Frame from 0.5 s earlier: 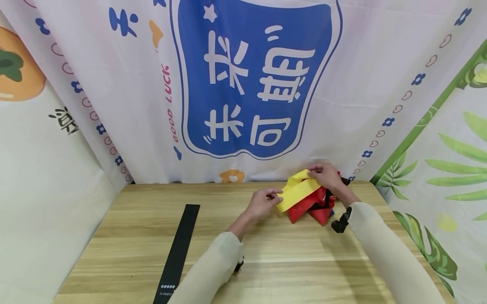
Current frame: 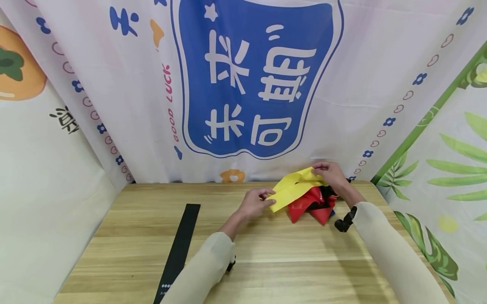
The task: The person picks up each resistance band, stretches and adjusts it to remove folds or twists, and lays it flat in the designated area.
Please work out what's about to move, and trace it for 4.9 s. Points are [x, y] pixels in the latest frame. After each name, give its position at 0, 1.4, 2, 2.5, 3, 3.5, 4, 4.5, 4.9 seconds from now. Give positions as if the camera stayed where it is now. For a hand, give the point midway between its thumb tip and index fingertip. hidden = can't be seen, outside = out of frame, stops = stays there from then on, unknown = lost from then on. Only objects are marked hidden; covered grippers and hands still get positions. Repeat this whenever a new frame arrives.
yellow resistance band: [294, 189] [289, 190] [283, 191] [280, 190] [279, 188] [277, 191] stops
left hand: [269, 198] [256, 200] [256, 198] [252, 197] [246, 194] [241, 195] [242, 197] [241, 202] [244, 203]

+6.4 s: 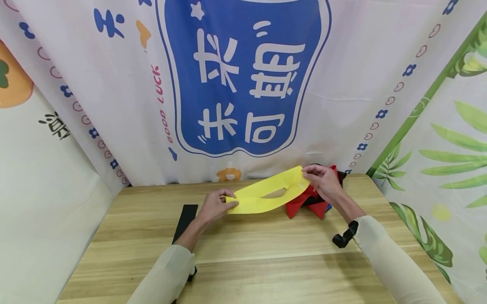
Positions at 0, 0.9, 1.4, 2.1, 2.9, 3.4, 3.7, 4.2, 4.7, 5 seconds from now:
yellow resistance band: [266, 190] [264, 191] [261, 194] [260, 195] [258, 196] [257, 197] [256, 197] [253, 203] [248, 210] [243, 210]
left hand: [230, 202] [221, 198] [215, 200] [212, 198] [215, 204] [212, 201] [212, 202] [209, 209] [206, 224] [202, 231]
right hand: [295, 172] [296, 175] [296, 180] [295, 182] [292, 185] [293, 186] [293, 185] [289, 184] [281, 184] [274, 183]

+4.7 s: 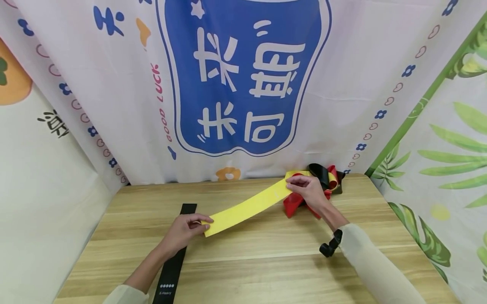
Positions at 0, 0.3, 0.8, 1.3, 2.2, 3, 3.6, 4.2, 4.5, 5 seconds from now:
yellow resistance band: [247, 209] [242, 210] [233, 218] [224, 227] [210, 246] [204, 248] [201, 250] stops
left hand: [205, 224] [201, 230] [197, 247] [192, 262] [184, 290] [182, 294] [182, 296] [179, 297] [180, 298] [182, 293]
right hand: [280, 184] [274, 182] [261, 181] [247, 183] [224, 198] [210, 203] [206, 205] stops

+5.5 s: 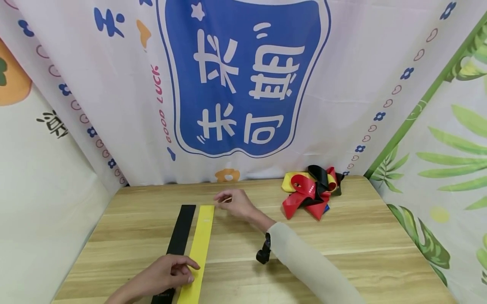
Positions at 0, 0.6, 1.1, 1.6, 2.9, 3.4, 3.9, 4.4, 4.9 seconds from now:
left hand: [189, 274] [207, 250] [215, 238] [228, 224] [266, 206] [280, 204] [285, 208] [279, 209] [268, 201]
right hand: [210, 202] [226, 199] [247, 199] [268, 196] [298, 184] [301, 182] [301, 186] stops

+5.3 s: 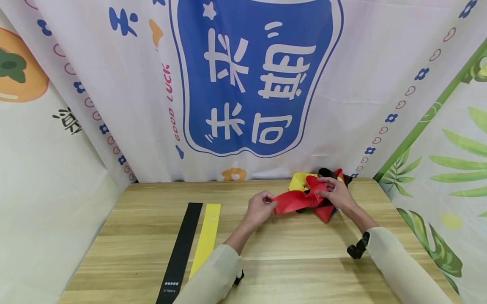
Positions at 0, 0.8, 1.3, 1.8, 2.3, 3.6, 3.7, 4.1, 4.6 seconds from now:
red resistance band: [301, 198] [296, 197] [293, 198] [292, 196] [292, 195] [309, 196] stops
left hand: [269, 202] [272, 199] [268, 197] [266, 194] [267, 191] [289, 200] [290, 200] [289, 202] [287, 199]
right hand: [309, 185] [298, 192] [302, 190] [305, 186] [307, 186] [321, 182] stops

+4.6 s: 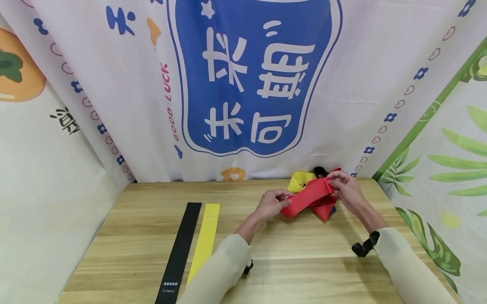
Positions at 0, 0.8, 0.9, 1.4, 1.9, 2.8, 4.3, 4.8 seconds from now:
red resistance band: [307, 196] [302, 197] [302, 198] [303, 198] [303, 196] [306, 194] [295, 197] [289, 204]
left hand: [286, 198] [280, 200] [280, 202] [278, 213] [272, 214] [265, 206] [255, 210] [249, 214]
right hand: [321, 178] [315, 174] [315, 174] [313, 171] [318, 169] [325, 169] [318, 170] [314, 173]

